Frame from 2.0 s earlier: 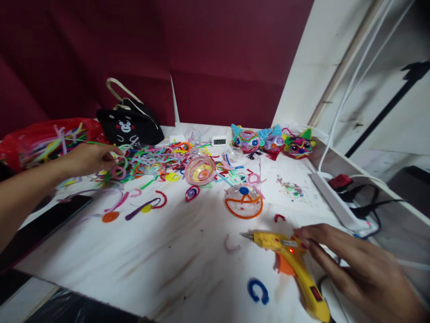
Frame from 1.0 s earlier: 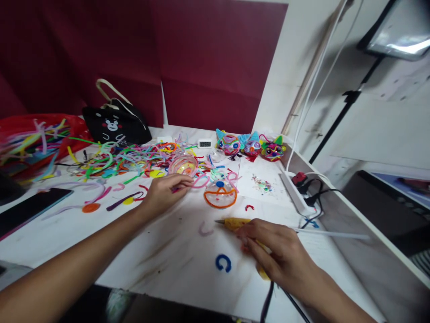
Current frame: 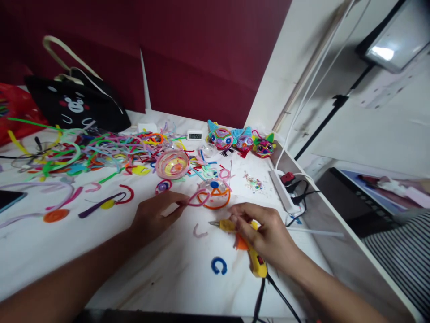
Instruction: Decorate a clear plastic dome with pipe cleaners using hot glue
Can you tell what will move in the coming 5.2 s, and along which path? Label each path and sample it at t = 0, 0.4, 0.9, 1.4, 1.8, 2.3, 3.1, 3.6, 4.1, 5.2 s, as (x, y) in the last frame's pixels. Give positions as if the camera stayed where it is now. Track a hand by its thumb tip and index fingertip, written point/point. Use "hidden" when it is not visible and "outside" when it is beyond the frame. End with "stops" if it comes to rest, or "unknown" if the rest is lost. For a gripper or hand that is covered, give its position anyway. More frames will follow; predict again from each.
pink pipe cleaner loop: (199, 198) (198, 201) (184, 213) (182, 216) (195, 198) (213, 177) (214, 177) (213, 174) (211, 175) (210, 186)
left hand: (183, 205)/(188, 201) (182, 207)/(187, 205) (182, 208)/(188, 213) (189, 200)/(188, 217) (202, 185)/(202, 197) (212, 171)/(211, 180) (212, 168)/(216, 171) (211, 167)/(215, 168) (213, 168)/(209, 181) (215, 179)/(206, 190)
right hand: (234, 217)/(227, 217) (208, 196)/(207, 201) (193, 204)/(194, 209) (191, 206)/(193, 208) (203, 191)/(204, 194) (218, 170)/(219, 173) (216, 165)/(217, 168) (219, 167)/(218, 170) (217, 163)/(216, 165) (219, 181)/(218, 181)

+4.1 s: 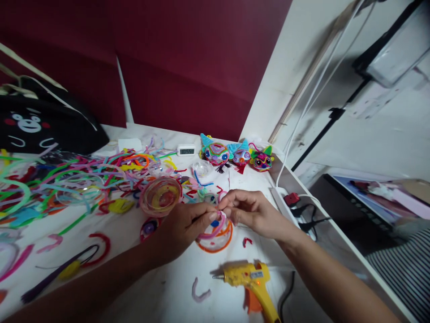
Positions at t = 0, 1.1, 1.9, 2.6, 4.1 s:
pink pipe cleaner loop: (215, 225) (215, 242) (219, 248) (215, 213) (212, 229)
left hand: (216, 214)/(212, 230) (219, 228)/(210, 243) (225, 236)/(221, 250) (215, 219)/(220, 221) (221, 214)/(211, 229)
right hand: (223, 214)/(221, 211) (227, 237)/(225, 233) (232, 242)/(235, 241) (226, 215)/(228, 215) (219, 224)/(221, 224)

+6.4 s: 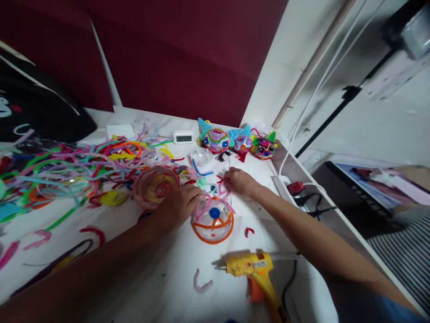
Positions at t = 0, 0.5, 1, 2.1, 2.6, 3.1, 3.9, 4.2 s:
pink pipe cleaner loop: (203, 204) (201, 205) (197, 211) (159, 270) (161, 270) (160, 279) (163, 276) (164, 274)
pink pipe cleaner loop: (223, 188) (229, 192) (215, 202) (183, 267) stops
left hand: (203, 195)/(204, 202) (199, 196)/(204, 198) (200, 198)/(199, 207) (172, 253)/(175, 260) (163, 277)/(165, 272) (159, 287)/(167, 277) (169, 290)/(169, 266) (169, 286)/(171, 266)
right hand: (228, 183)/(224, 183) (234, 187)/(234, 188) (221, 199)/(222, 199) (203, 252)/(197, 250) (271, 321)/(270, 291) (261, 316)/(274, 288) (267, 299)/(274, 281) (266, 294)/(274, 279)

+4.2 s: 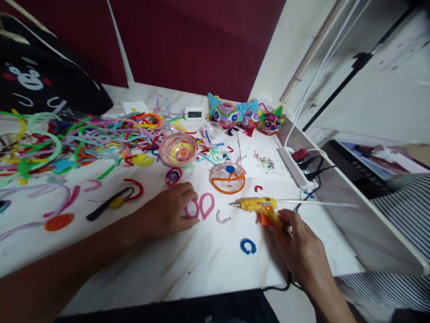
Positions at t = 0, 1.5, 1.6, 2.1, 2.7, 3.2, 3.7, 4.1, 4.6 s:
paper sheet with writing and colorful stains: (263, 163) (263, 163) (258, 155) (266, 157) (276, 156) (296, 153) (296, 159) (315, 172) (281, 216)
left hand: (195, 217)/(196, 206) (194, 199)/(198, 196) (193, 199)/(198, 196) (194, 198)/(197, 194) (207, 183)/(206, 186) (256, 145)/(250, 155) (259, 132)/(256, 150) (250, 160)/(251, 155) (226, 176)/(227, 169)
right hand: (271, 224)/(277, 216) (254, 173)/(253, 176) (258, 170)/(256, 173) (267, 160)/(270, 162) (277, 160)/(281, 159) (283, 156)/(284, 159) (293, 174)/(284, 173) (279, 230)/(276, 224) (278, 211)/(283, 184)

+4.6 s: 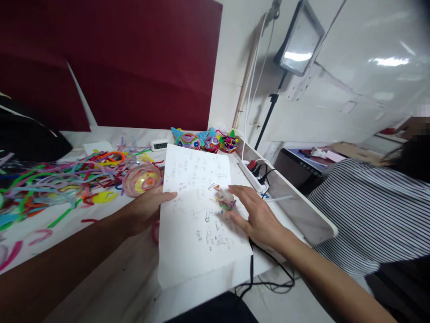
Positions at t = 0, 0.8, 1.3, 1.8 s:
paper sheet with writing and colorful stains: (200, 214) (255, 206) (279, 189) (267, 180)
left hand: (183, 196)/(187, 190) (242, 191)/(248, 186) (265, 182)/(277, 179) (252, 165)/(257, 166)
right hand: (227, 215)/(227, 192) (291, 199)/(283, 192) (280, 215)/(272, 209) (301, 218)/(293, 212)

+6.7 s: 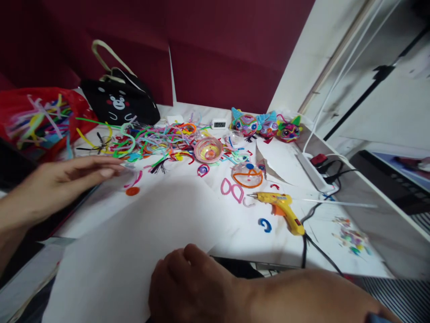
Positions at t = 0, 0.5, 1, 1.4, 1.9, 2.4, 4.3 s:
blank white paper sheet: (134, 247) (155, 241) (160, 238) (166, 232) (167, 227) (170, 222) (193, 207)
left hand: (122, 173)/(126, 167) (184, 240)/(197, 206) (185, 244)/(205, 217) (204, 186)/(211, 179) (201, 187)/(210, 178) (200, 228)/(217, 199) (229, 220)/(239, 203)
right hand: (148, 308)/(165, 299) (157, 297)/(168, 291) (201, 261)/(201, 231) (206, 262)/(206, 229) (209, 255)/(211, 219) (209, 249)/(215, 214) unknown

